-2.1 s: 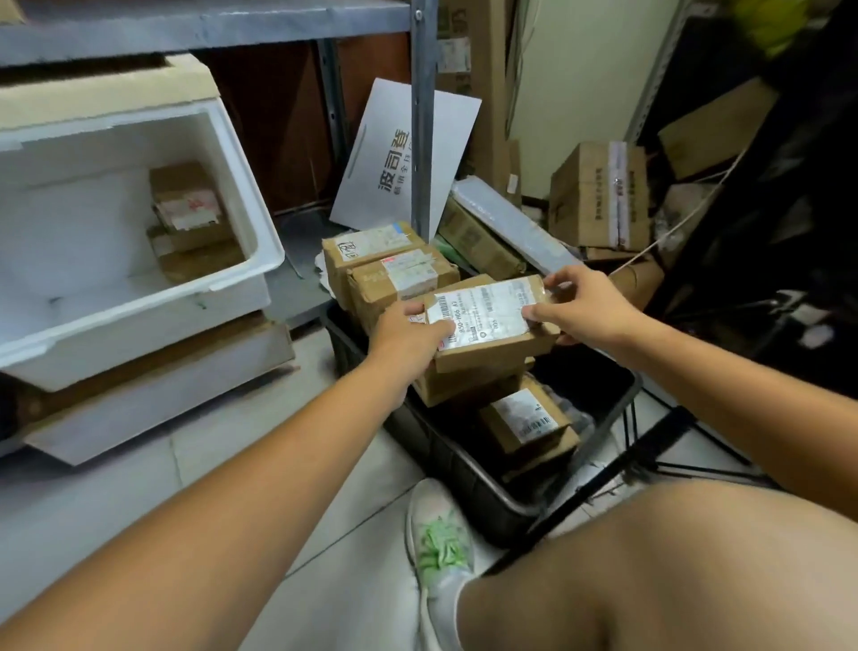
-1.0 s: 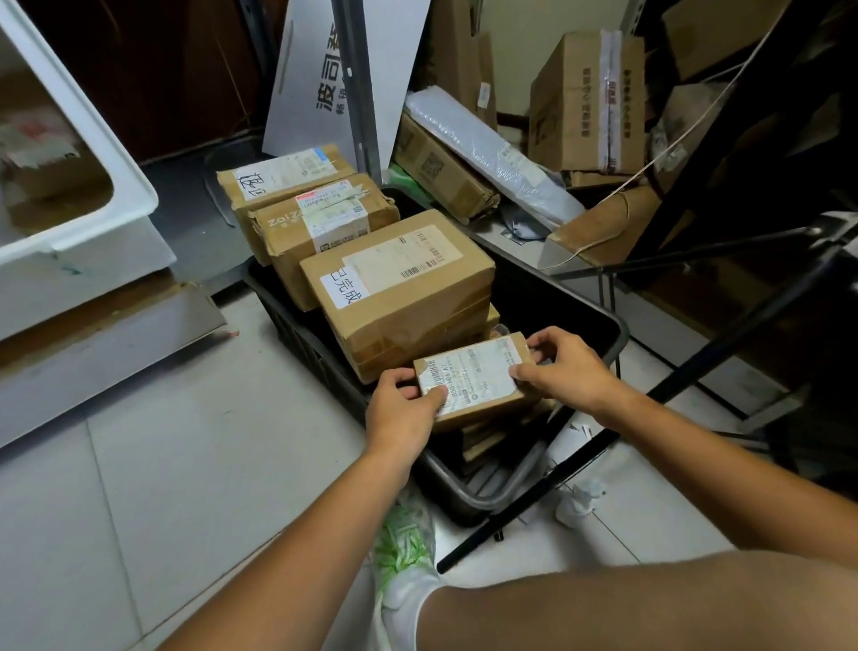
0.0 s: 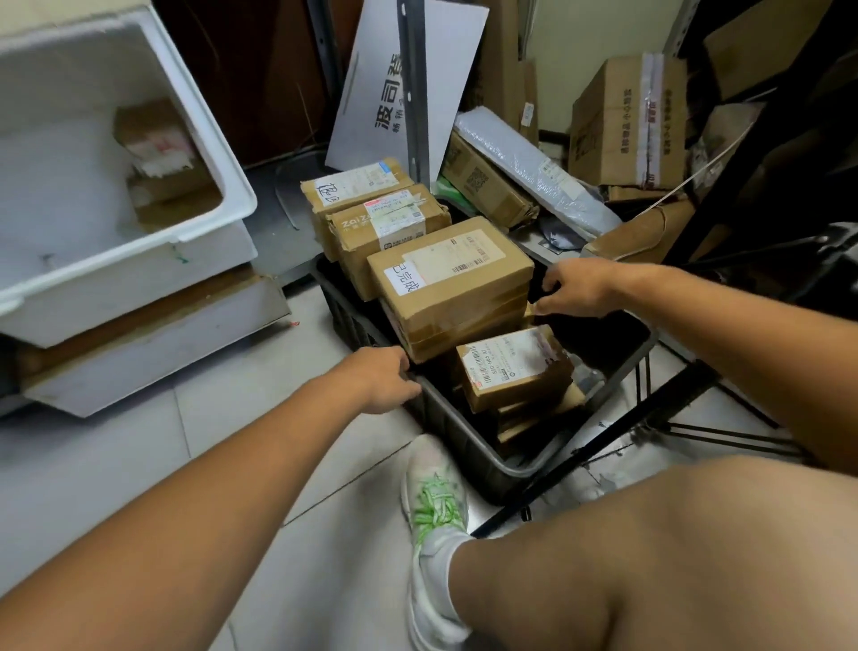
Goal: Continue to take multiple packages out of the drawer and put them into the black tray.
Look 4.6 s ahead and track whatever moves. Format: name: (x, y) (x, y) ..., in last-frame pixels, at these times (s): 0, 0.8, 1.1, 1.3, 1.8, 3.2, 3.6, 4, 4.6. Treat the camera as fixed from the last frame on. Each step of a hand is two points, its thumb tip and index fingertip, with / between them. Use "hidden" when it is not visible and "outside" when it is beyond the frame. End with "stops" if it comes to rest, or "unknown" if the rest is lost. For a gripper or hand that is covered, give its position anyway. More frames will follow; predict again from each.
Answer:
small box with red-and-white tape: (154, 140) (154, 140) (154, 140) (154, 140) (154, 140) (116, 137) (69, 157) (22, 184) outside
left hand: (422, 382)/(406, 362) (19, 279)/(15, 268) (7, 271)/(1, 257) (19, 256)/(16, 242) (76, 201)/(69, 185) (102, 167)/(86, 128) (53, 177)/(27, 142) outside outside
right hand: (529, 306)/(541, 294) (135, 235)/(157, 212) (103, 224)/(126, 214) (111, 205)/(130, 194) (123, 152)/(132, 140) (79, 123)/(85, 138) (27, 136)/(29, 139) (21, 238)/outside outside

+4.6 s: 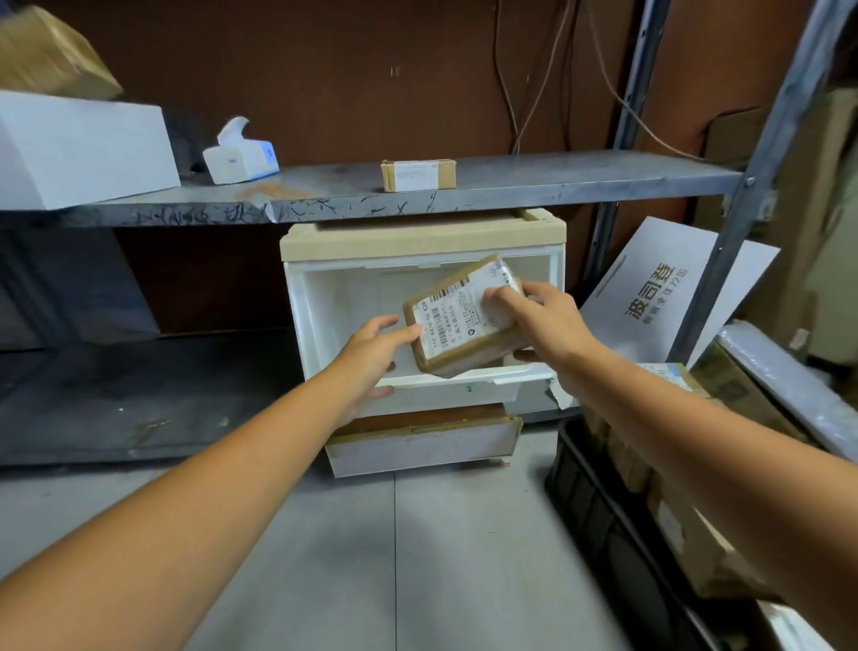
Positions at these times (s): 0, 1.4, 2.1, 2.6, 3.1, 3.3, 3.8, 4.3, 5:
small box with red-and-white tape: (466, 317) (460, 336) (456, 365) (476, 346) (469, 353) (478, 361) (504, 357) (630, 352) (655, 353)
left hand: (421, 323)/(408, 317) (420, 315)/(421, 317) (420, 323)/(426, 344) (413, 332)/(417, 352) (435, 344)/(430, 344) (446, 343)/(435, 341) (471, 337)/(461, 334) (599, 337)/(584, 335) (635, 337)/(617, 333)
right hand: (490, 293)/(495, 295) (477, 345)/(491, 373) (474, 425)/(479, 315) (486, 349)/(509, 328) (506, 345)/(508, 357) (512, 361)/(524, 343) (535, 354)/(551, 335) (670, 346)/(676, 332) (691, 346)/(694, 339)

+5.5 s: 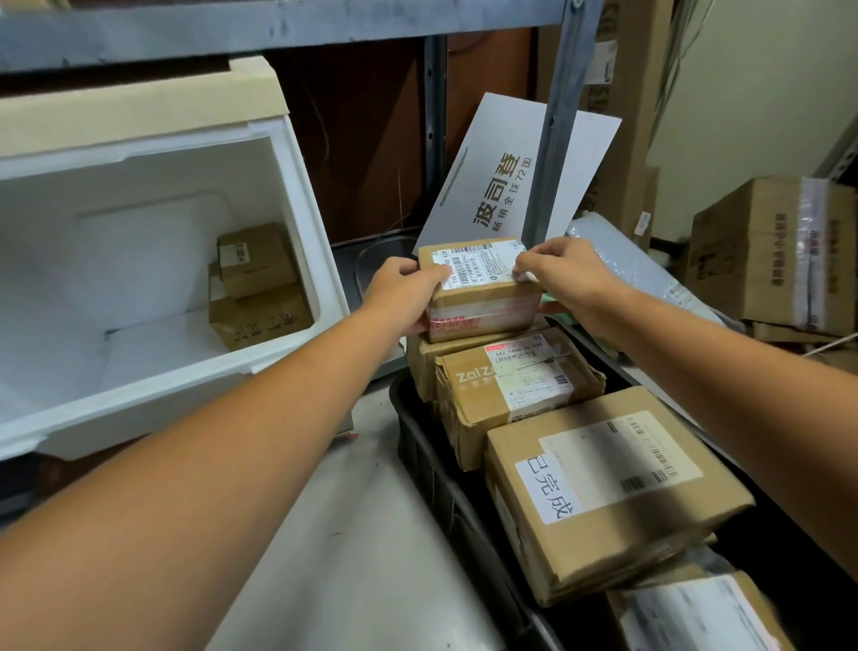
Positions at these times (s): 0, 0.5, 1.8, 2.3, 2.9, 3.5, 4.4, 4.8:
flat brown box with small barcode sticker: (256, 259) (256, 259) (256, 259) (256, 259) (246, 263) (247, 265) (168, 309) (43, 335)
left hand: (444, 265)/(427, 264) (443, 269)/(430, 272) (25, 394)/(34, 368) (118, 351)/(122, 341) (237, 297)/(209, 269) (236, 304)/(226, 269) (98, 345)/(107, 300) outside
right hand: (515, 265)/(516, 261) (519, 263)/(518, 261) (198, 371)/(225, 345) (212, 307)/(228, 287) (225, 258)/(232, 256) (218, 262)/(227, 261) (102, 277)/(141, 302) outside/(17, 355)

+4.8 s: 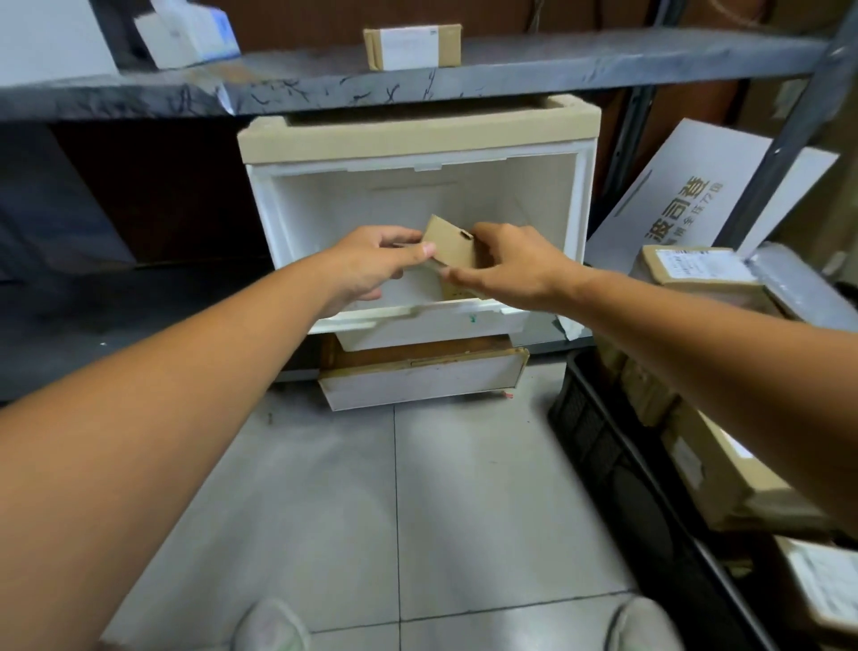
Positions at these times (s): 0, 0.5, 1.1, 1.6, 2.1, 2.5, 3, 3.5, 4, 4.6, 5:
flat brown box with small barcode sticker: (456, 251) (496, 226) (474, 241) (470, 225) (470, 236) (460, 248) (473, 229) (494, 250) (549, 244) (769, 295) (782, 333)
left hand: (436, 246)/(429, 235) (436, 242)/(408, 230) (420, 222)/(412, 207) (381, 178)/(402, 217) (405, 196)/(401, 199) (399, 208)/(390, 232) (414, 220)/(409, 229) (432, 244)/(418, 230) (483, 239)/(465, 217) (675, 292)/(646, 262) (702, 328)/(679, 301)
right hand: (439, 262)/(460, 258) (549, 196)/(533, 214) (542, 226)/(560, 199) (522, 262)/(528, 232) (525, 253)/(533, 228) (514, 288)/(519, 230) (543, 217)/(542, 224) (552, 245)/(570, 221) (610, 233)/(626, 208) (837, 290)/(849, 262) (831, 330)/(847, 307)

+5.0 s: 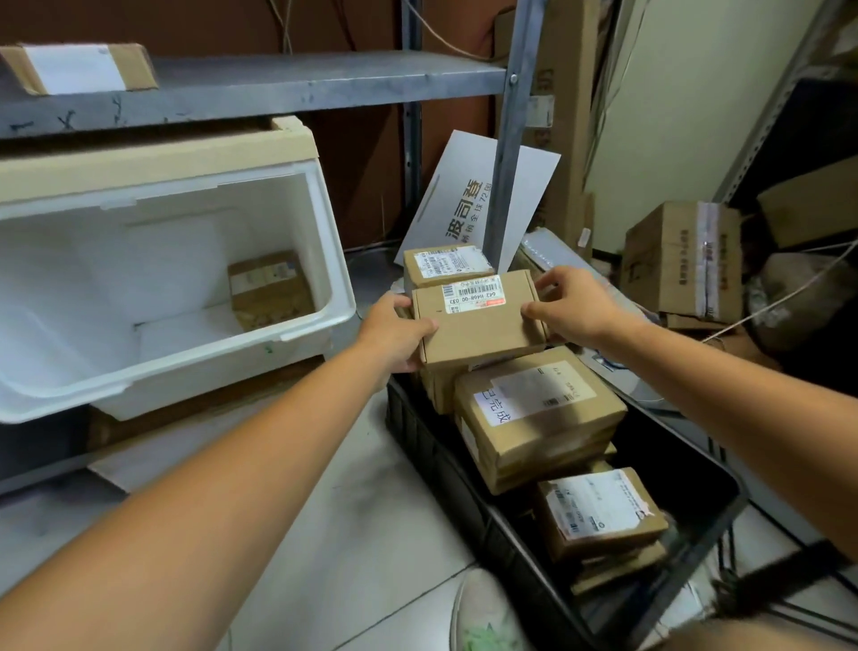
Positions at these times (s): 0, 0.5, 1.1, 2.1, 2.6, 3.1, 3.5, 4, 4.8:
flat brown box with small barcode sticker: (479, 318) (480, 315) (483, 321) (429, 328) stops
larger taped brown box with black printing: (269, 290) (269, 290) (269, 290) (269, 290) (269, 290) (269, 290) (270, 293) (267, 295) (253, 303)
left hand: (435, 324)/(416, 303) (439, 325)/(419, 309) (438, 327)/(424, 316) (159, 345)/(153, 325) (150, 345)/(151, 330) (230, 316)/(213, 300) (254, 324)/(251, 306) (242, 324)/(237, 301) (230, 327)/(205, 291)
right hand: (520, 307)/(532, 285) (512, 307)/(518, 290) (513, 310)/(521, 297) (272, 321)/(289, 304) (241, 305)/(255, 286) (245, 284)/(252, 271) (254, 303)/(254, 275) (260, 310)/(247, 283) (246, 302)/(224, 284)

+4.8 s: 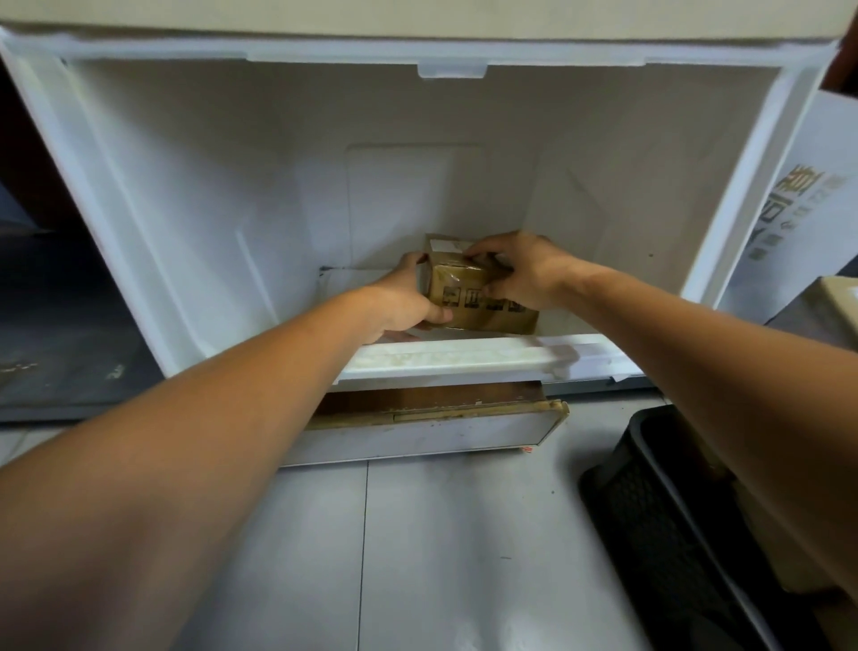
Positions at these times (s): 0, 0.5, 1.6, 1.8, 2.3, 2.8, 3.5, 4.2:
larger taped brown box with black printing: (480, 286) (477, 252) (618, 373) (608, 363) (627, 371) (515, 398) (560, 417) (463, 458)
left hand: (455, 316)/(428, 254) (446, 299)/(417, 219) (356, 254)/(351, 239) (374, 343)/(308, 270) (341, 349)/(382, 221) (150, 161)/(247, 319) (227, 183)/(351, 297) (117, 247)/(190, 316)
right hand: (487, 286)/(461, 252) (491, 256)/(465, 209) unknown

